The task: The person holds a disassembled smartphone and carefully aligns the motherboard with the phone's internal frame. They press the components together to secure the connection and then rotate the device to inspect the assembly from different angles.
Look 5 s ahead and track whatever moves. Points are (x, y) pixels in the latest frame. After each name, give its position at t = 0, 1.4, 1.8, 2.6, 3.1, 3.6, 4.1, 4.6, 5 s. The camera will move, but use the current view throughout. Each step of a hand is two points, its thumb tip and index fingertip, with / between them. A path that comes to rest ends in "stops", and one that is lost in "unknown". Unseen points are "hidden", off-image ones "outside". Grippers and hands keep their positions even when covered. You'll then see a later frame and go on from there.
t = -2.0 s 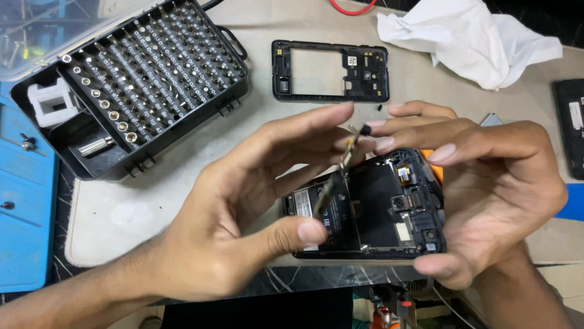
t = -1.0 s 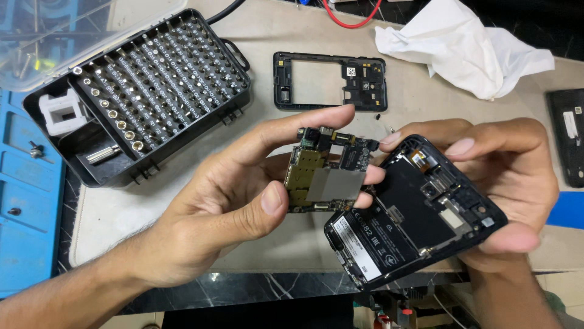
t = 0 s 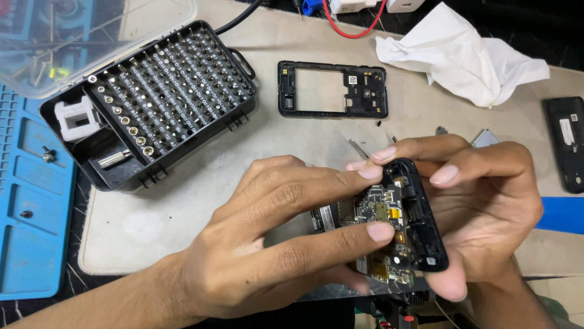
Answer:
smartphone motherboard: (383, 230) (378, 241) (366, 228) (365, 221) (365, 222) (365, 224) (357, 221) (353, 225) (353, 230)
opened black smartphone body: (388, 218) (383, 228) (385, 219) (393, 205) (393, 206) (392, 209) (382, 199) (379, 202) (378, 206)
left hand: (374, 276)/(382, 228) (365, 269)/(375, 226) (342, 250)/(361, 200) (350, 237)/(351, 189) (346, 238)/(350, 191) (347, 239)/(353, 192) (343, 241)/(346, 191) (341, 242)/(342, 191) (339, 246)/(342, 196)
right hand: (447, 292)/(451, 174) (436, 305)/(444, 193) (430, 293)/(437, 215) (447, 257)/(442, 217) (448, 273)/(415, 213) (445, 278)/(453, 209) (417, 228)/(416, 204) (398, 225)/(403, 201) (401, 228)/(399, 204)

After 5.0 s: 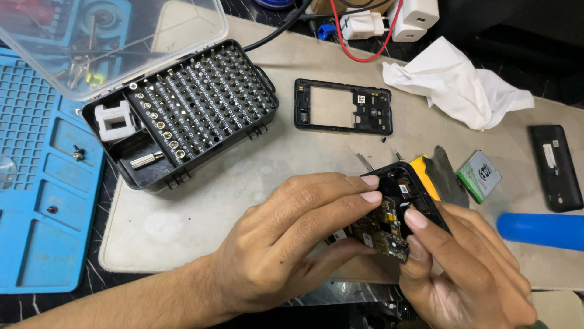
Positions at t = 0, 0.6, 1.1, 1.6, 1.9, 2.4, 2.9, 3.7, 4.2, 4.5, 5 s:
smartphone motherboard: (380, 228) (380, 232) (386, 236) (387, 235) (383, 240) (383, 240) (386, 242) (349, 178) (344, 171) (342, 170) (349, 178)
opened black smartphone body: (392, 212) (388, 216) (387, 217) (385, 219) (386, 223) (387, 225) (386, 227) (392, 206) (391, 185) (385, 184) (390, 188)
left hand: (366, 244)/(370, 198) (366, 247)/(369, 199) (377, 260)/(376, 203) (379, 256)/(372, 198) (380, 261)/(372, 202) (379, 263)/(372, 205) (384, 267)/(374, 201) (362, 227)/(335, 139) (358, 226)/(321, 135) (357, 225)/(322, 137) (362, 233)/(330, 144)
right hand: (414, 233)/(412, 211) (417, 237)/(419, 213) (414, 237)/(412, 212) (406, 243)/(418, 217) (406, 246)/(404, 224) (388, 257)/(401, 229) (424, 255)/(409, 218) (468, 220)/(412, 141) (472, 156)/(395, 109) (461, 143)/(387, 107) (398, 187)/(378, 117)

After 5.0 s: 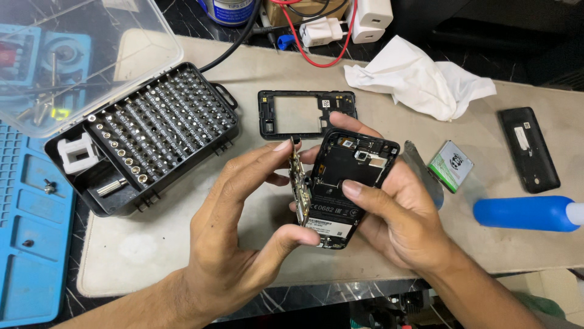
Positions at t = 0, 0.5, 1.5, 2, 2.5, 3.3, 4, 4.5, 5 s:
smartphone motherboard: (299, 183) (305, 185) (308, 184) (279, 154) (263, 143) (266, 141) (312, 196) (314, 193) (308, 187)
opened black smartphone body: (346, 187) (344, 182) (331, 182) (302, 187) (293, 177) (295, 190) (294, 226) (286, 232) (286, 232)
left hand: (317, 235)/(277, 152) (325, 233)/(283, 154) (327, 220)/(279, 152) (293, 188)/(255, 126) (277, 178)/(244, 123) (246, 159)/(251, 106) (301, 212)/(303, 140) (299, 213)/(304, 139) (293, 209)/(297, 136)
right hand: (348, 186)/(332, 118) (343, 193)/(330, 120) (345, 232)/(337, 120) (314, 206)/(308, 144) (310, 193)/(336, 118) (324, 204)/(327, 189) (303, 246)/(321, 234) (319, 245)/(322, 230) (318, 242)/(322, 229)

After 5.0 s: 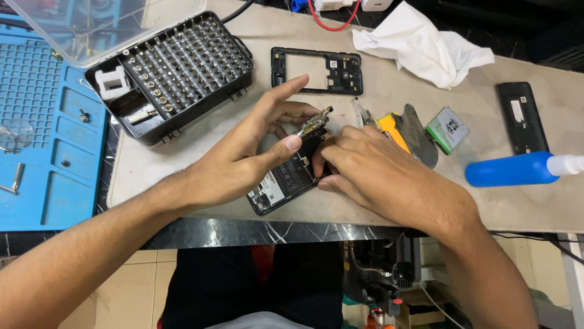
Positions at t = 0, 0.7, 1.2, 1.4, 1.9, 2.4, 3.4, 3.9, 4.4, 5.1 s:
smartphone motherboard: (313, 124) (315, 128) (315, 130) (315, 131) (304, 118) (310, 135) (305, 150) (297, 152) (299, 157) (301, 160)
left hand: (299, 141)/(306, 79) (299, 144)/(308, 82) (299, 145)/(309, 84) (299, 147)/(309, 85) (285, 135)/(304, 74) (292, 145)/(317, 89) (290, 163)/(324, 124) (284, 163)/(317, 121) (285, 167)/(321, 129) (287, 168)/(323, 130)
right hand: (319, 189)/(323, 179) (319, 188)/(330, 183) (318, 189)/(338, 196) (316, 187)/(323, 187) (313, 184)/(313, 177) (322, 195)/(315, 181) (301, 187)/(328, 179) (304, 184)/(339, 186) (300, 189)/(325, 191) (298, 192)/(304, 185)

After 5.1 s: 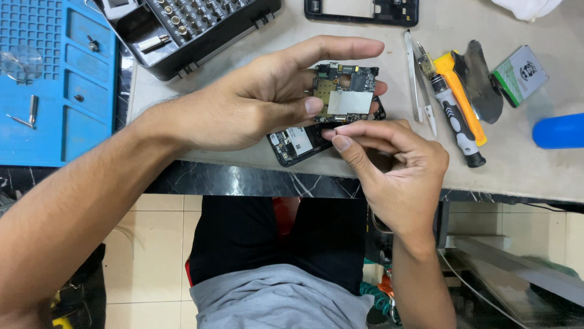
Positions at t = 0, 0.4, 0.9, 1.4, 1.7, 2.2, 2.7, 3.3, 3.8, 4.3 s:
right hand: (334, 137)/(341, 129) (332, 138)/(338, 131) (335, 138)/(339, 133) (335, 138)/(342, 133) (335, 137)/(342, 135) (338, 133)/(344, 134) (336, 132)/(341, 133) (331, 131)/(337, 131) (334, 130)/(338, 133) (335, 147)/(337, 147)

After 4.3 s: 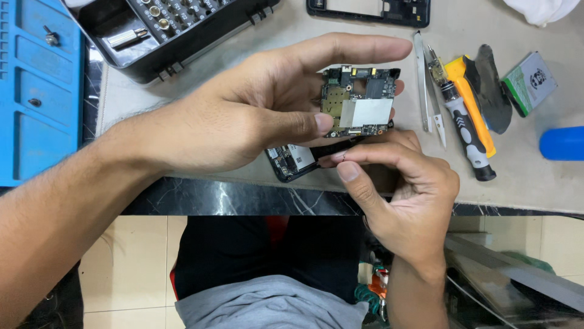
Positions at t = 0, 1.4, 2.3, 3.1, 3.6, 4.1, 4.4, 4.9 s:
smartphone motherboard: (359, 102) (353, 110) (363, 100) (364, 113) (362, 110) (361, 113) (359, 118) (362, 120)
left hand: (334, 118)/(399, 51) (335, 135)/(394, 42) (345, 108)/(391, 23) (343, 119)/(404, 47) (342, 115)/(403, 34) (339, 121)/(400, 39) (342, 130)/(401, 48) (342, 140)/(402, 49)
right hand: (340, 159)/(341, 159) (328, 149)/(391, 98) (347, 187)/(393, 119) (343, 168)/(375, 170) (343, 170)/(401, 183) (340, 172)/(405, 184) stops

